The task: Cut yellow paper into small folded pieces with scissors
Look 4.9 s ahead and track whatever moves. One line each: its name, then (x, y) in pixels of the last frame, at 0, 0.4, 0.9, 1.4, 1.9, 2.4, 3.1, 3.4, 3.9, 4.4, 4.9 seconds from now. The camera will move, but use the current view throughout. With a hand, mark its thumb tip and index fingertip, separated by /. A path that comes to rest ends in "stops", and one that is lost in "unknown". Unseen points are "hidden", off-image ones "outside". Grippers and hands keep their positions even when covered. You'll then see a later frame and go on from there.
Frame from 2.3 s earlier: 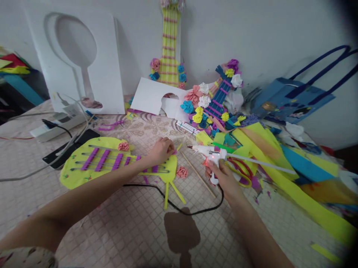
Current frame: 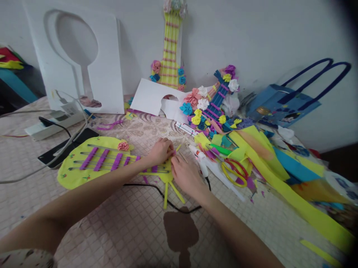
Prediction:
right hand: (175, 166)/(172, 165) (175, 165)/(173, 165) (175, 166)/(169, 162) (173, 165)/(172, 164) (173, 165)/(169, 159) (173, 166)/(170, 160) (172, 166)/(170, 159) (176, 163)/(174, 163) (178, 155)/(177, 152) stops

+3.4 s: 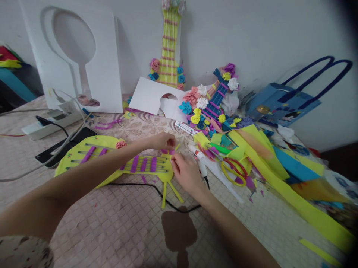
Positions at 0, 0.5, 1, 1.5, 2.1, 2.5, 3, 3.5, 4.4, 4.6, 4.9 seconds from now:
left hand: (171, 149)/(173, 148) (170, 150)/(171, 147) (168, 149)/(171, 148) (166, 149)/(170, 148) (166, 150)/(170, 149) (167, 150)/(170, 150) (168, 149)/(170, 149) (169, 143)/(168, 143) (165, 143)/(165, 143) (166, 144)/(166, 144) (166, 146)/(165, 143)
right hand: (174, 162)/(172, 162) (177, 154)/(175, 151) (176, 151)/(175, 150) (176, 152)/(175, 150) (176, 153)/(174, 151) (175, 152)/(173, 152) (174, 152)/(173, 152) (176, 149)/(173, 145) (167, 147)/(166, 143) (169, 146)/(166, 145) (169, 148)/(167, 148)

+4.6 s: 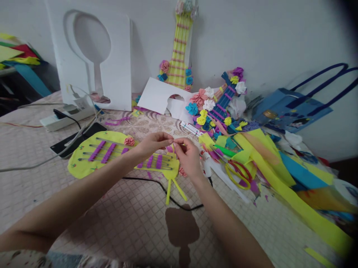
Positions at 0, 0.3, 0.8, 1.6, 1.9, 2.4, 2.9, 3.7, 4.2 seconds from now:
left hand: (173, 142)/(173, 142) (173, 144)/(172, 141) (174, 143)/(173, 142) (168, 147)/(170, 147) (173, 149)/(177, 147) (175, 149)/(177, 151) (165, 144)/(173, 146) (172, 158)/(174, 158) (198, 191)/(195, 192)
right hand: (176, 144)/(173, 143) (176, 146)/(174, 146) (179, 145)/(177, 147) (192, 158)/(189, 157) (190, 157)/(187, 156) (190, 178)/(187, 182) (187, 203)/(182, 209) (204, 187)/(198, 192) (198, 188)/(193, 198)

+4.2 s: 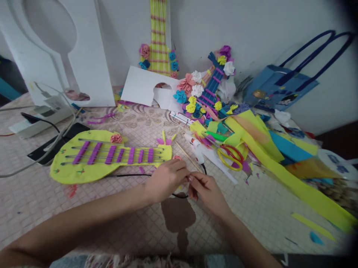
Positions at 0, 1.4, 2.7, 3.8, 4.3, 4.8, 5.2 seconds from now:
white hot glue gun: (196, 147) (196, 146) (204, 150) stops
pink paper flower: (177, 159) (177, 159) (170, 136) (172, 136) (172, 138) (170, 135) (165, 129)
left hand: (190, 179)/(188, 180) (161, 136)/(158, 127) (168, 133)/(175, 135) (170, 133)/(176, 135) (170, 135)/(177, 136) (167, 132)/(173, 134) (163, 127)/(168, 128)
right hand: (190, 177)/(186, 187) (198, 159)/(199, 147) (198, 164)/(197, 169) (196, 165)/(194, 165) stops

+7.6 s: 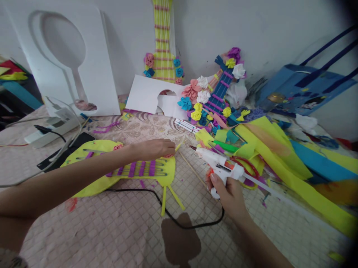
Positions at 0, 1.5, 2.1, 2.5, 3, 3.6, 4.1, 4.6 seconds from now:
white hot glue gun: (222, 165) (222, 165) (220, 165) (220, 165) (220, 165) (220, 165) (217, 161) (216, 161)
pink paper flower: (168, 154) (167, 154) (167, 154) (166, 153) (166, 152) (152, 128) stops
yellow paper guitar with purple frets: (109, 172) (109, 172) (109, 172) (109, 172) (109, 172) (109, 172) (109, 172) (98, 169)
left hand: (170, 155)/(174, 161) (159, 148)/(160, 148) (159, 154)/(164, 154) (168, 155)/(168, 153) (169, 155)/(170, 152) (167, 153)/(171, 149) (143, 151)/(145, 147) (143, 182)/(153, 159)
right hand: (212, 175)/(210, 188) (212, 175)/(210, 188) (212, 174)/(211, 186) (212, 175)/(211, 187) (211, 174)/(210, 186) (211, 175)/(210, 187) (215, 170)/(207, 173) (214, 170)/(205, 170)

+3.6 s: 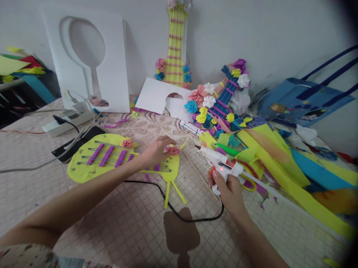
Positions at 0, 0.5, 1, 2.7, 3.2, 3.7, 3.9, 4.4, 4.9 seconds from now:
pink paper flower: (172, 150) (172, 150) (172, 150) (172, 150) (172, 150) (172, 150) (172, 150) (172, 150) (159, 119)
yellow paper guitar with purple frets: (115, 156) (115, 156) (114, 157) (109, 145) (109, 145) (109, 145) (109, 145) (111, 144) (118, 148)
left hand: (173, 150)/(176, 147) (151, 147)/(152, 143) (148, 175)/(159, 154) outside/(148, 245) unknown
right hand: (214, 172)/(211, 184) (217, 168)/(210, 171) (216, 168)/(207, 168) (218, 167)/(211, 170) (221, 167)/(213, 173) (222, 165)/(212, 168) (221, 164)/(213, 168) (219, 166)/(211, 169) (218, 166)/(211, 170)

